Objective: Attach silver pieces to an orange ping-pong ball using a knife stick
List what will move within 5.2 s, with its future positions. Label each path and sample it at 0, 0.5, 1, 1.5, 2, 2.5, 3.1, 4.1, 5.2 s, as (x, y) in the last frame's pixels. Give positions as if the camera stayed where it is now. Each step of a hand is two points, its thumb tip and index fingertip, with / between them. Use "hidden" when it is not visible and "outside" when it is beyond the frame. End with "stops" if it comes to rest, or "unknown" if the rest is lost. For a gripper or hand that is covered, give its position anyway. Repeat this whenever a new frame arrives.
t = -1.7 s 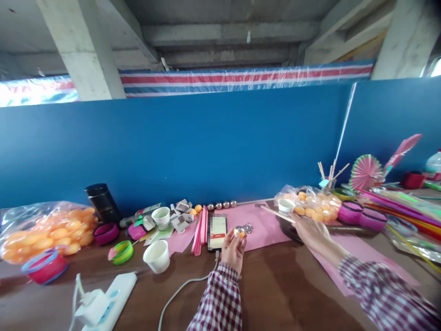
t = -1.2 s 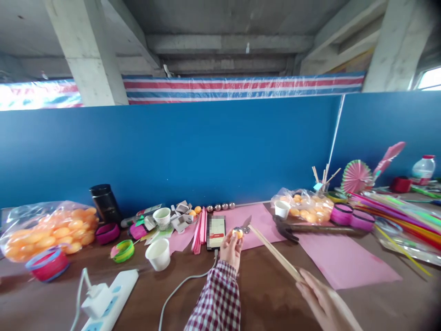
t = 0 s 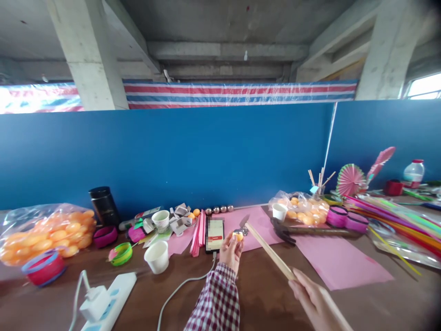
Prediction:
small hammer with long pale wooden handle: (277, 260) (278, 262) (276, 264) (276, 265) (277, 266) (277, 267) (277, 262) (282, 223) (282, 222)
right hand: (292, 282)/(287, 271) (291, 285)/(286, 273) (291, 287)/(285, 275) (291, 287)/(288, 279) (292, 288)/(288, 283) (292, 291)/(288, 282) (293, 285)/(288, 281) (292, 229)/(286, 222) (252, 228)/(248, 230)

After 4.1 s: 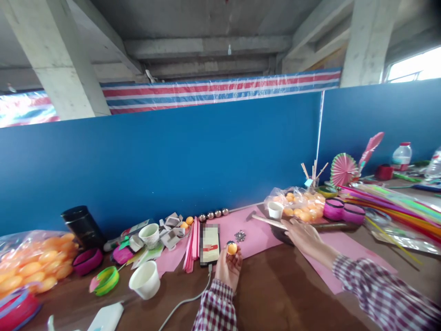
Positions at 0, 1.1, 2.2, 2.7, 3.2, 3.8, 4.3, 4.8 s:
left hand: (228, 245)/(232, 246) (226, 246)/(232, 246) (222, 241)/(226, 243) (222, 242)/(226, 242) (226, 238)/(223, 237) stops
right hand: (289, 230)/(283, 222) (248, 232)/(244, 235) (250, 234)/(240, 232) (243, 236)/(238, 238) (243, 233)/(241, 237) (242, 236)/(238, 237) (242, 232)/(240, 234) (238, 234)/(238, 237)

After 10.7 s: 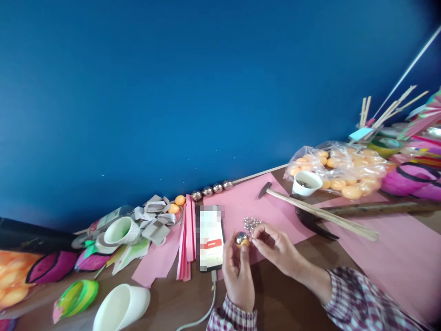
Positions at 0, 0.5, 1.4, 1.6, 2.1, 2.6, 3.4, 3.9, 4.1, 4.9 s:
right hand: (256, 239)/(255, 241) (254, 238)/(255, 239) (254, 239)/(250, 237) (253, 239)/(250, 238) (255, 233)/(249, 232) (261, 246)/(254, 243) (260, 240)/(254, 238) (260, 242)/(254, 240) (259, 239)/(251, 234) (259, 240)/(254, 239)

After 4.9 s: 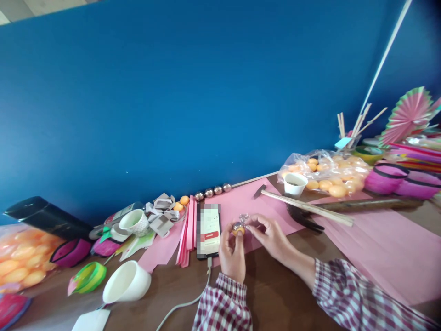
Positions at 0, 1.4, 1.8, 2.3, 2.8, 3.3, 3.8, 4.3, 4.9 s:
right hand: (249, 226)/(246, 226) (248, 227)/(246, 229) (248, 228)/(247, 231) (247, 229)/(247, 235) stops

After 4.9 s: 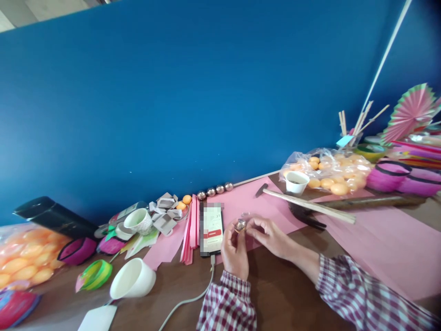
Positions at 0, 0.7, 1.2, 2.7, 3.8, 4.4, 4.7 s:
right hand: (249, 229)/(250, 234) (248, 228)/(248, 234) (248, 230)/(250, 235) (249, 230)/(251, 233) (248, 230)/(242, 220) stops

